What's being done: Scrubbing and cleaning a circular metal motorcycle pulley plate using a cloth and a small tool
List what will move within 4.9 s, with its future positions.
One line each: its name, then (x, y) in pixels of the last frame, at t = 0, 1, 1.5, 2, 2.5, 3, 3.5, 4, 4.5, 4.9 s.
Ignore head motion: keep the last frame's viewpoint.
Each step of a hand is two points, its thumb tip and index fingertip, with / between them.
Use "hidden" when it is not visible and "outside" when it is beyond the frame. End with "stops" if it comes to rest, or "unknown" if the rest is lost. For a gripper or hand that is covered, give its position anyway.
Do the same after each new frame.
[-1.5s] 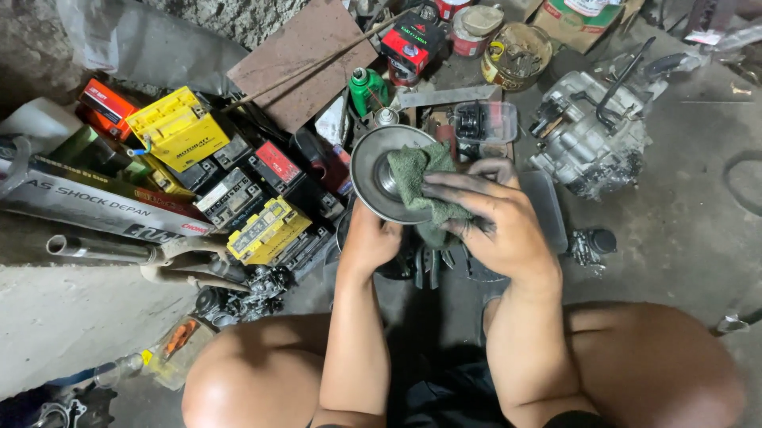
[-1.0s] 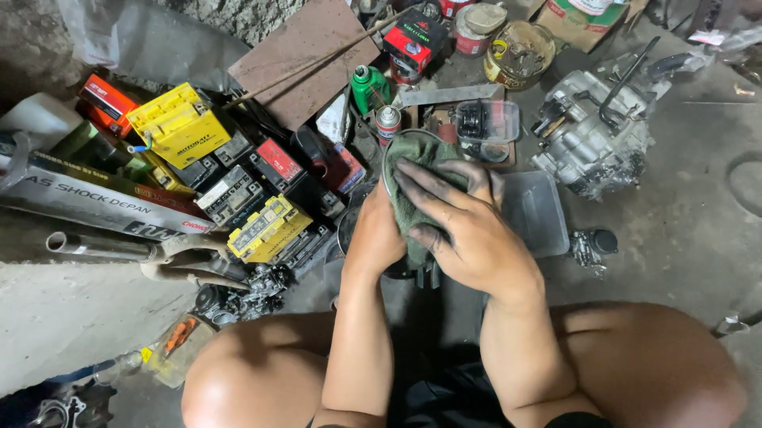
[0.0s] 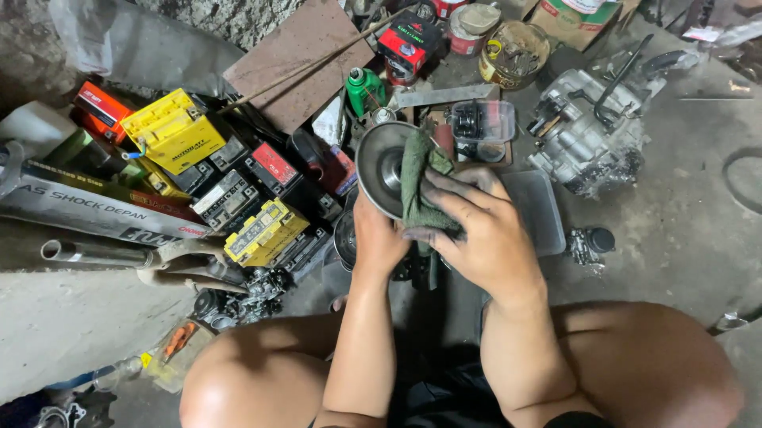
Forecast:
round metal pulley plate with shaft: (395, 171) (419, 202) (418, 189) (414, 200) (415, 202) (430, 218) (428, 215) (407, 184) (402, 180) (401, 190)
green cloth rag: (425, 185) (416, 183) (465, 170) (426, 148) (440, 177) (428, 180) (414, 169) (449, 184) (436, 215) (439, 208)
left hand: (413, 201)/(391, 163) (405, 220)/(421, 182) (401, 214)/(405, 178) (411, 230)/(411, 214) (413, 234)/(410, 204) (421, 251)/(421, 236) (422, 249)/(424, 228) (405, 211)/(398, 175) (395, 207)/(392, 181) (393, 217)/(387, 184)
right hand: (406, 236)/(419, 189) (424, 202)/(422, 181) (476, 172)/(488, 161) (445, 176)/(437, 163) (449, 201)/(441, 176) (441, 201)/(425, 181) (445, 198)/(421, 180) (461, 196)/(449, 172) (452, 221)/(435, 211) (464, 212)/(441, 204)

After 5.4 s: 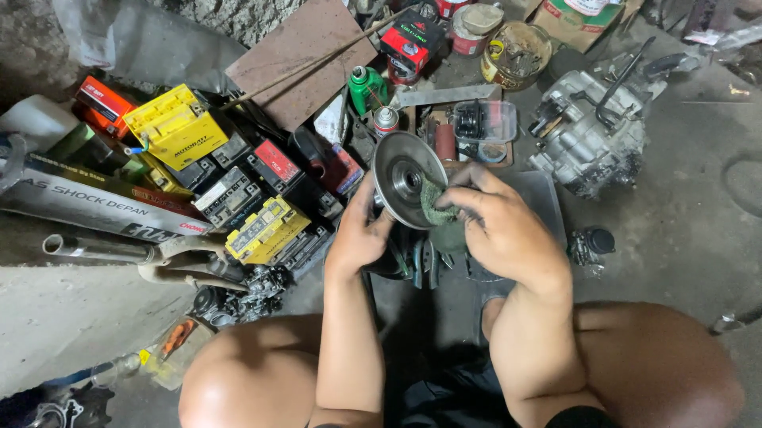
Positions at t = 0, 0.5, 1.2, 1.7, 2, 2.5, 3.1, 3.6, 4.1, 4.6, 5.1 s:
round metal pulley plate with shaft: (410, 181) (424, 185) (411, 182) (430, 202) (426, 201) (419, 192) (414, 183) (433, 204) (439, 213) (448, 216) (438, 202)
green cloth rag: (441, 213) (426, 205) (435, 196) (435, 180) (418, 194) (444, 171) (421, 215) (448, 192) (424, 189) (446, 162) (469, 184)
left hand: (400, 205)/(393, 174) (409, 209)/(410, 182) (401, 207)/(396, 183) (411, 224)/(415, 188) (413, 227)/(413, 185) (406, 215)/(405, 186) (403, 201)/(407, 177) (428, 221)/(416, 193) (426, 220)/(421, 188) (435, 233)/(427, 197) (428, 217)/(418, 200)
right hand: (466, 214)/(440, 210) (448, 217)/(422, 204) (463, 216)/(435, 203) (466, 195)/(439, 182) (460, 204)/(424, 199) (465, 205)/(448, 178) (446, 235)/(422, 220) (454, 203)/(441, 174) (462, 203)/(434, 193) (464, 173)/(455, 158) (474, 179)/(466, 172)

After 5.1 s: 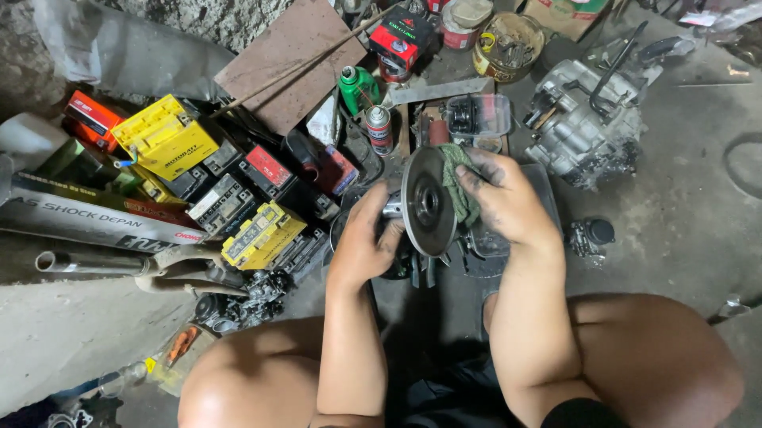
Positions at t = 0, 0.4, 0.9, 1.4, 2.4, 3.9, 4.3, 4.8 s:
round metal pulley plate with shaft: (426, 202) (399, 183) (400, 199) (382, 225) (378, 219) (385, 218) (383, 213) (396, 220)
green cloth rag: (460, 181) (449, 206) (454, 189) (436, 193) (425, 213) (425, 192) (422, 193) (431, 182)
left hand: (416, 217)/(405, 200) (390, 200)/(384, 169) (413, 207)/(392, 167) (399, 192)/(388, 195) (369, 182)/(366, 187) (389, 199)/(381, 211) (384, 193)/(377, 211) (399, 195)/(379, 218)
right hand: (464, 176)/(456, 168) (440, 187)/(436, 181) (437, 184)/(437, 181) (424, 203)/(425, 202) (404, 212)/(421, 215) (417, 194)/(434, 180) (412, 205)/(422, 177) (421, 197)/(437, 187)

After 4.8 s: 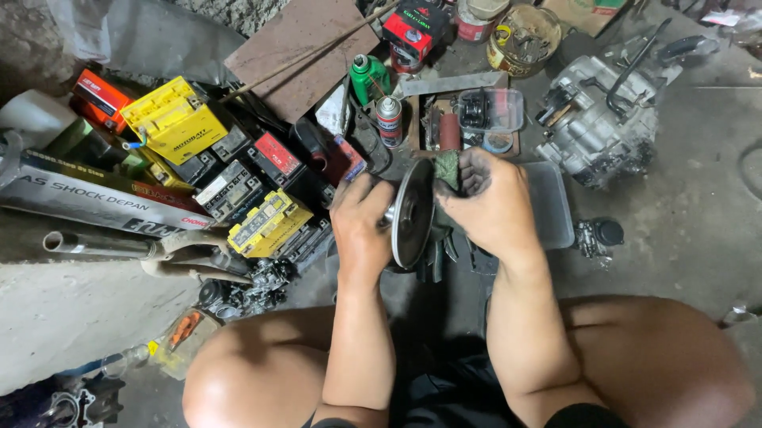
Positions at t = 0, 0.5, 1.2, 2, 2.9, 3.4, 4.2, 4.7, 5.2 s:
round metal pulley plate with shaft: (410, 213) (411, 211) (424, 226) (413, 205) (385, 190) (405, 191) (399, 190) stops
green cloth rag: (445, 175) (444, 198) (443, 170) (410, 153) (427, 213) (397, 217) (403, 206) (415, 174) (406, 183)
left hand: (414, 188)/(392, 211) (406, 181)/(390, 207) (432, 222)/(398, 242) (410, 194)/(397, 220) (398, 176)/(393, 198) (413, 191)/(404, 199) (418, 192)/(405, 198) (412, 184)/(399, 202) (404, 182)/(396, 202)
right hand: (435, 190)/(452, 180) (432, 205)/(451, 198) (444, 186)/(444, 168) (427, 185)/(414, 172) (449, 241)/(433, 217) (435, 247)/(405, 239) (439, 241)/(420, 234) (432, 224)/(417, 201) (439, 233)/(416, 211)

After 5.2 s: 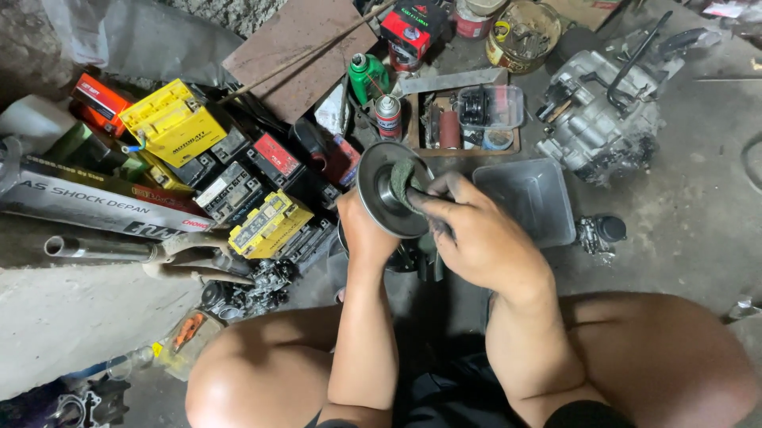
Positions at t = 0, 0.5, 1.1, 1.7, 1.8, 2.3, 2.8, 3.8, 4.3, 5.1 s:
round metal pulley plate with shaft: (396, 190) (394, 195) (399, 209) (401, 202) (399, 202) (402, 204) (402, 204) (396, 201) (404, 204) (420, 215)
green cloth rag: (405, 183) (399, 190) (447, 160) (395, 192) (392, 195) (399, 179) (398, 196) (397, 196) (415, 183) (436, 180)
left hand: (403, 183)/(395, 203) (412, 186)/(394, 199) (410, 189)/(392, 188) (368, 215)/(354, 205) (367, 216)/(352, 206) (362, 229)/(346, 211) (413, 215)/(393, 181) (412, 221)/(394, 183) (416, 219)/(404, 194) (418, 213)/(418, 191)
right hand: (439, 234)/(416, 212) (442, 225)/(408, 205) (470, 186)/(456, 169) (436, 237)/(398, 215) (439, 240)/(398, 217) (443, 224)/(407, 195) (448, 229)/(417, 211) (448, 232)/(414, 214) (442, 225)/(413, 189) (460, 195)/(437, 151)

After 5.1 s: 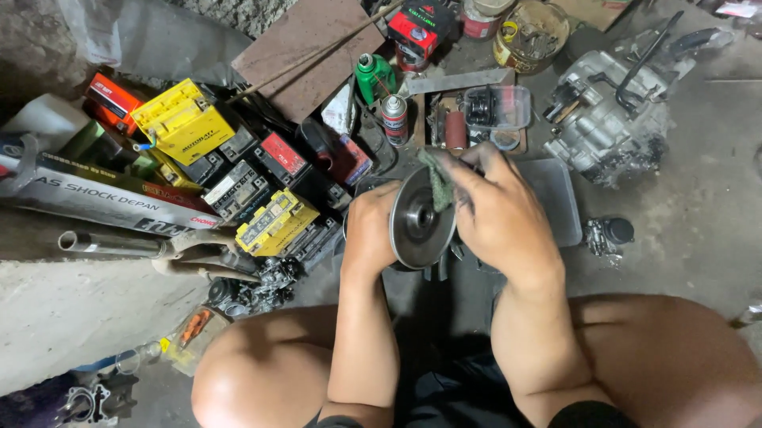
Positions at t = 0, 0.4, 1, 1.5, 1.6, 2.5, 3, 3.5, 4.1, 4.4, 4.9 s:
round metal pulley plate with shaft: (423, 218) (392, 205) (399, 205) (401, 201) (402, 188) (419, 163) (470, 129) (511, 119) (543, 108) (503, 124) (493, 129)
green cloth rag: (438, 183) (449, 219) (448, 249) (458, 237) (458, 237) (458, 237) (458, 237) (462, 204) (462, 197) (446, 160) (465, 161)
left hand: (420, 215)/(420, 194) (417, 188)/(408, 200) (385, 194)/(381, 196) (396, 194)/(390, 191) (401, 197)/(394, 192) (415, 178)/(411, 182) (445, 210)/(429, 187) (470, 230)/(474, 217) (448, 174)/(433, 162) (417, 161)/(424, 148) (484, 174)/(492, 165)
right hand: (461, 198)/(439, 155) (461, 202)/(459, 175) (434, 198)/(441, 202) (453, 192)/(460, 196) (461, 183)/(460, 176) (449, 175)/(455, 171) (486, 156)/(494, 153) (530, 155)/(526, 154) (537, 148)/(546, 143) (518, 152)/(533, 150) (508, 152)/(526, 155)

